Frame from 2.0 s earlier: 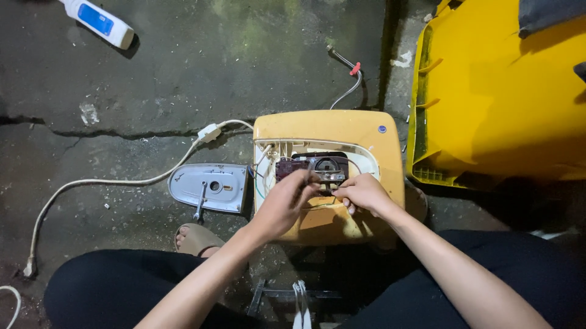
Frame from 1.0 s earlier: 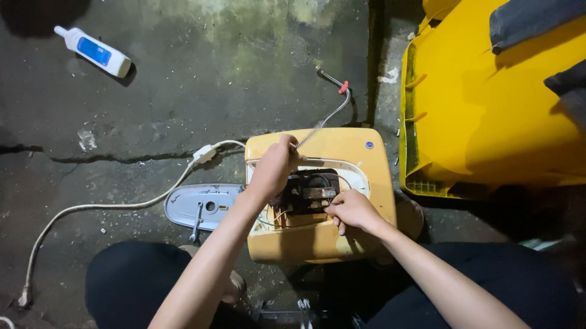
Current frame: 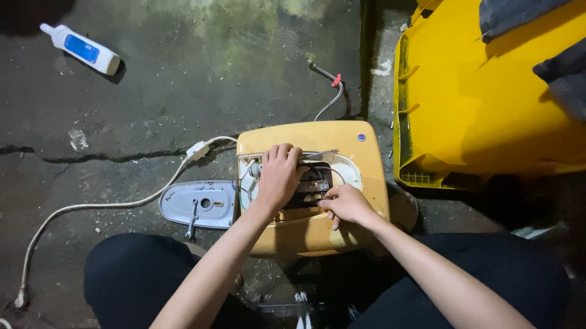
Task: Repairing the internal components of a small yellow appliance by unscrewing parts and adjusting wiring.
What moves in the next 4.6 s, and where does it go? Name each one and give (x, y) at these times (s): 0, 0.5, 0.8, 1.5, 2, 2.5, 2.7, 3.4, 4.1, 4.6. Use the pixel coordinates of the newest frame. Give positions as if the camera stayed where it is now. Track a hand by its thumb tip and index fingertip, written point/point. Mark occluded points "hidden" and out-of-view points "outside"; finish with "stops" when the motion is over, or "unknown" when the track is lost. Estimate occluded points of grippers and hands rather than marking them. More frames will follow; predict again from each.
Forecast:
thin green wire: (284, 219) (260, 216) (259, 217) (262, 216) (264, 216) stops
left hand: (305, 171)/(299, 154) (309, 216)/(304, 215) (309, 215)/(308, 216) (311, 214)/(311, 215) (315, 213)/(313, 212) (316, 213)/(314, 211) (316, 212)/(313, 211) (313, 215)/(313, 213) (313, 214)/(314, 211) (315, 217)/(324, 188)
right hand: (323, 208)/(324, 206) (323, 201)/(324, 199) (348, 184)/(344, 182) (333, 190)/(331, 189) (338, 187)/(334, 189) (332, 187)/(326, 188) stops

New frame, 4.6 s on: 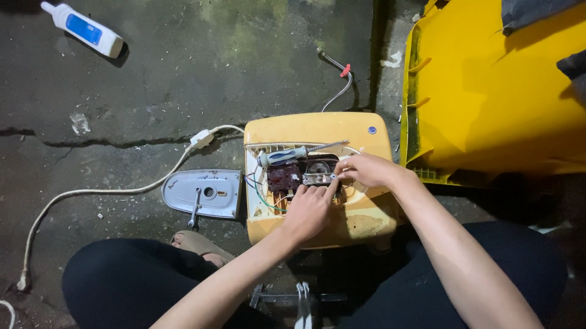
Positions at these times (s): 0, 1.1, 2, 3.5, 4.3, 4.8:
left hand: (323, 207)/(334, 179) (323, 206)/(332, 176) (322, 201)/(333, 180) (330, 204)/(334, 195) (327, 202)/(331, 198) (331, 205)/(329, 203)

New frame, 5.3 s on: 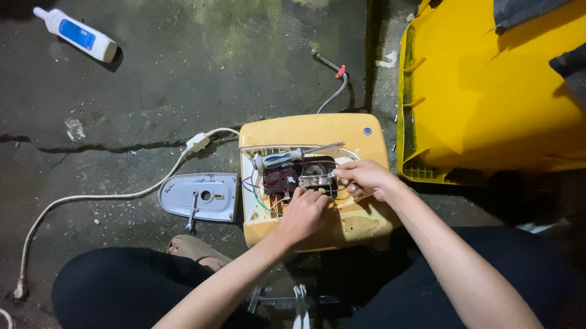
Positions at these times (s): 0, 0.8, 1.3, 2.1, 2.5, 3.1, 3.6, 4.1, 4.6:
right hand: (337, 171)/(335, 171) (338, 178)/(337, 177) (337, 177)/(337, 177) (338, 178)/(338, 178) (330, 180)/(335, 181) (337, 177)/(340, 178) (342, 175)/(341, 174) (340, 182)/(338, 180) (338, 179)/(339, 183)

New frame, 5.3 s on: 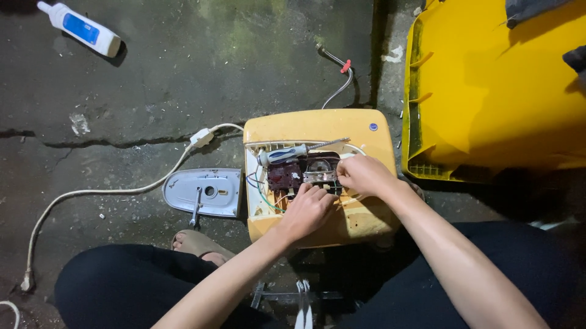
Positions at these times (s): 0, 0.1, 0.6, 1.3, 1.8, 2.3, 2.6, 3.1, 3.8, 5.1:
right hand: (341, 178)/(345, 178) (341, 179)/(344, 180) (341, 180)/(343, 180) (347, 164)/(346, 162) (342, 171)/(337, 168) (338, 180)/(335, 172) (340, 173)/(337, 170) (341, 175)/(341, 177) (344, 172)/(341, 168) (339, 176)/(337, 167)

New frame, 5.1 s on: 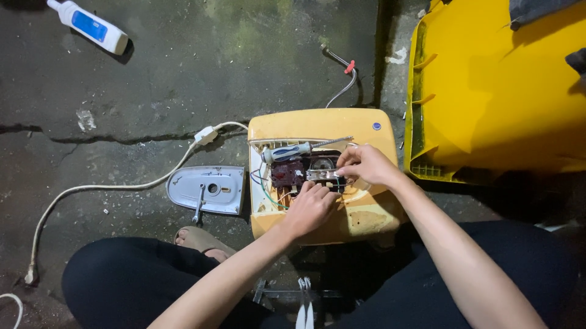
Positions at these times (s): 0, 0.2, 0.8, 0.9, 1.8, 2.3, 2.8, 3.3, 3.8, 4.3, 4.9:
L-shaped metal socket wrench: (200, 204) (200, 204) (200, 204) (200, 204) (200, 204) (187, 203) (180, 203) (265, 134) (333, 159) (321, 164) (283, 140)
thin green wire: (279, 207) (280, 207) (284, 205) (284, 205) (281, 208) (292, 220) (287, 224) (289, 216) (301, 212) stops
left hand: (336, 200)/(335, 197) (337, 201)/(336, 197) (336, 201)/(335, 200) (336, 202)/(334, 201) (337, 204)/(334, 203) (200, 186)/(191, 185) (179, 214)/(177, 214) (279, 136)/(280, 130) (340, 170)/(334, 166) (332, 173)/(332, 171) (309, 148)/(308, 140)
right hand: (342, 175)/(339, 166) (341, 176)/(339, 166) (343, 178)/(340, 168) (343, 178)/(340, 169) (341, 194)/(343, 206) (331, 207)/(331, 206) (330, 209)/(331, 210) (331, 207)/(328, 209) (339, 202)/(337, 210) (338, 203)/(335, 206) (333, 207)/(331, 207)

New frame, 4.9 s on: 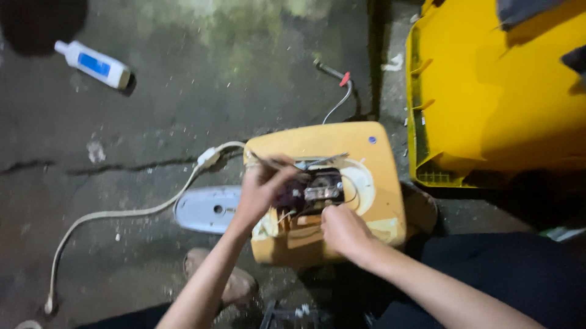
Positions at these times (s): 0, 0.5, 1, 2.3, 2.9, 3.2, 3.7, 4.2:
thin green wire: (288, 235) (293, 234) (288, 232) (274, 230) (279, 228) stops
left hand: (295, 173)/(294, 164) (133, 220)/(145, 219) (264, 219)/(265, 197) (303, 245)/(320, 231) (325, 231)/(328, 225) (327, 223)/(326, 223) (327, 232)/(327, 225) (328, 232)/(329, 224)
right hand: (325, 232)/(324, 231) (333, 225)/(334, 228) (325, 223)/(324, 227) (354, 211)/(350, 201) (346, 199)/(344, 203) (348, 198)/(345, 196) (345, 190)/(343, 185) (351, 189)/(351, 189)

